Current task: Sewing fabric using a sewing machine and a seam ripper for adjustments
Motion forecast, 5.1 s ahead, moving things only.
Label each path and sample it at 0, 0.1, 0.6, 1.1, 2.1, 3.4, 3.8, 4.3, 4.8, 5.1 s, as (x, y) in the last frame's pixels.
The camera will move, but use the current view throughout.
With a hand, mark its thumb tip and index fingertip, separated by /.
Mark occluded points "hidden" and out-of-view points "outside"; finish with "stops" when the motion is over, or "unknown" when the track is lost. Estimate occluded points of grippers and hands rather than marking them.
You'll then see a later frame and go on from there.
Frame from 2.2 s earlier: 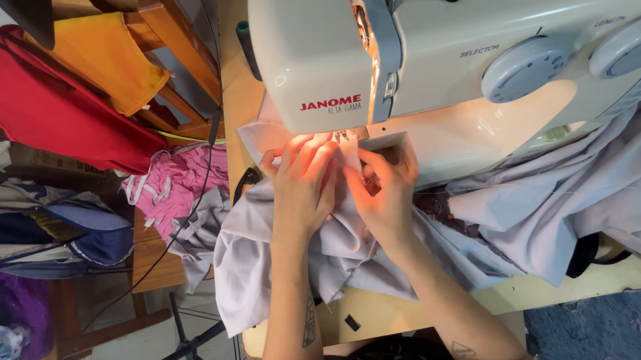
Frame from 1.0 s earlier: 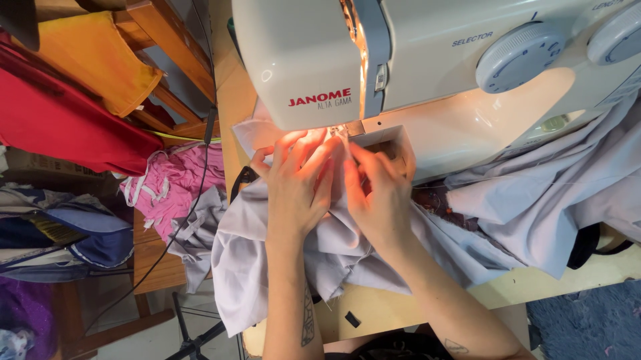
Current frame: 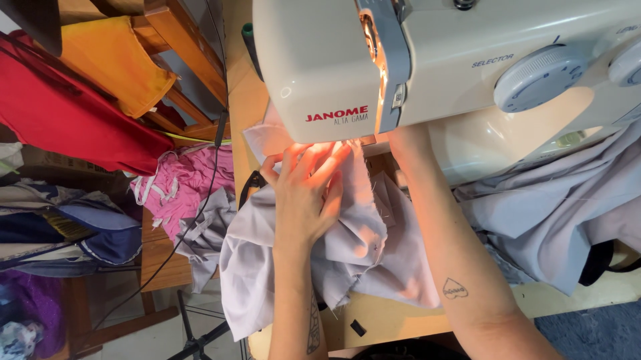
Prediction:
left hand: (335, 174)/(348, 147) (336, 174)/(348, 148) (336, 176)/(348, 147) (334, 176)/(349, 146) (335, 185)/(346, 150) (334, 176)/(341, 151) (336, 171)/(338, 147) (339, 159)/(342, 154) (334, 159)/(339, 150) (333, 158)/(339, 149)
right hand: (371, 79)/(371, 91) (370, 79)/(370, 91) (365, 78)/(371, 89) (353, 169)/(358, 157) (359, 174)/(353, 151) (371, 166)/(365, 138) (375, 163)/(375, 147) (494, 144)/(483, 170) (544, 138)/(524, 176) (564, 134)/(536, 170)

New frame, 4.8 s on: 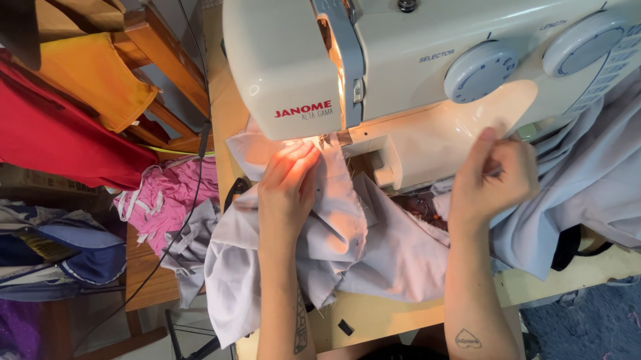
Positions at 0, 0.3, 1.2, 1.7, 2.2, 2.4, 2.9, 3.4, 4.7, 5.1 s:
left hand: (311, 160)/(315, 150) (310, 158)/(315, 149) (306, 161)/(314, 153) (318, 157)/(316, 156) (312, 158)/(314, 153) (312, 157)/(315, 153) (314, 157)/(313, 152) (317, 158)/(312, 152) (460, 172)/(414, 142) (472, 139)/(433, 142)
right hand: (499, 129)/(486, 166) (517, 125)/(498, 161) (514, 122)/(498, 163) (362, 159)/(376, 163) (335, 163)/(356, 167) (333, 161)/(358, 164) (332, 160)/(358, 167) (331, 160)/(359, 168) (622, 54)/(610, 69) outside

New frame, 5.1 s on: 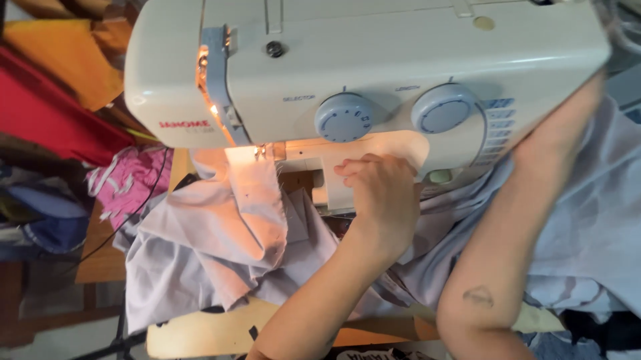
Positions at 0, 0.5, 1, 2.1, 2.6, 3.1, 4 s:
pale lavender fabric: (245, 240) (245, 240) (245, 240) (258, 242) (261, 241) (252, 247) (243, 247)
left hand: (409, 175)/(372, 170) (429, 184)/(385, 171) (426, 181)/(386, 168) (244, 161)/(228, 151) (262, 161)/(233, 161) (216, 181)/(212, 185) (204, 171)/(204, 188)
right hand: (552, 108)/(543, 124) (539, 106)/(528, 126) (606, 115)/(582, 146) (312, 131)/(301, 139) (303, 118)/(307, 126) (294, 175)/(297, 184) (308, 248)/(303, 198)

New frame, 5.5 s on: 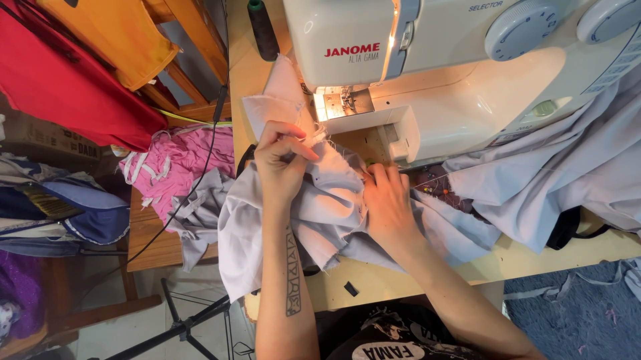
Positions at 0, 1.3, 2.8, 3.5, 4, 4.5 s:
pale lavender fabric: (322, 208) (325, 211) (332, 214) stops
yellow thread snips: hidden (372, 167) (373, 161) (380, 141) stops
left hand: (309, 145)/(316, 155) (332, 157)/(337, 163) (340, 160)/(355, 124) (339, 161)/(356, 124) (349, 150)/(352, 126) (338, 159)/(353, 125)
right hand: (367, 195)/(367, 182) (380, 176)/(380, 172) (382, 156)/(377, 149) (348, 146)/(354, 153) (348, 156)/(357, 153) (349, 157)/(356, 154)

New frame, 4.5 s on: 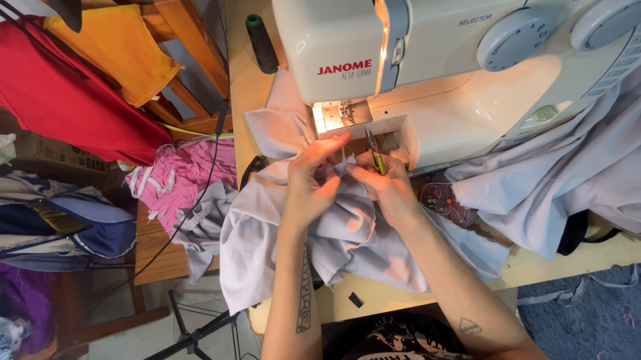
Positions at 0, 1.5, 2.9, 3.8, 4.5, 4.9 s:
pale lavender fabric: (335, 226) (337, 226) (367, 224) stops
yellow thread snips: (376, 155) (376, 160) (404, 171) (398, 170) stops
left hand: (336, 171)/(349, 138) (355, 169)/(359, 146) outside outside outside outside
right hand: (348, 168)/(355, 165) (355, 161)/(357, 162) (389, 174)/(390, 186) (382, 172)/(387, 184) stops

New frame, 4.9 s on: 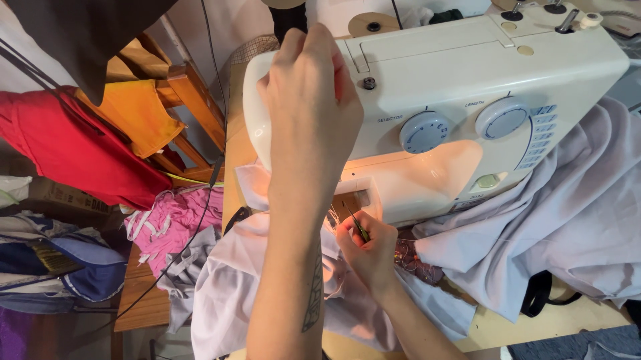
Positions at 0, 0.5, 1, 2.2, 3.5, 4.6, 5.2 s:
pale lavender fabric: (327, 280) (324, 280) (323, 281) (325, 280) (318, 275) (310, 271) (308, 271)
yellow thread snips: (359, 226) (358, 226) (358, 227) (359, 226) (362, 222) (383, 209) (385, 200)
left hand: (321, 88)/(332, 72) (335, 83)/(377, 59) (332, 81)/(370, 79) (330, 79)/(354, 51) (299, 178)/(292, 191) (328, 226)/(331, 215) (318, 217)/(318, 215)
right hand: (345, 230)/(348, 241) (344, 230)/(347, 240) (344, 230)/(347, 240) (346, 230)/(349, 240) (348, 229)/(352, 239) (356, 217)/(359, 222) (374, 195)/(359, 202)

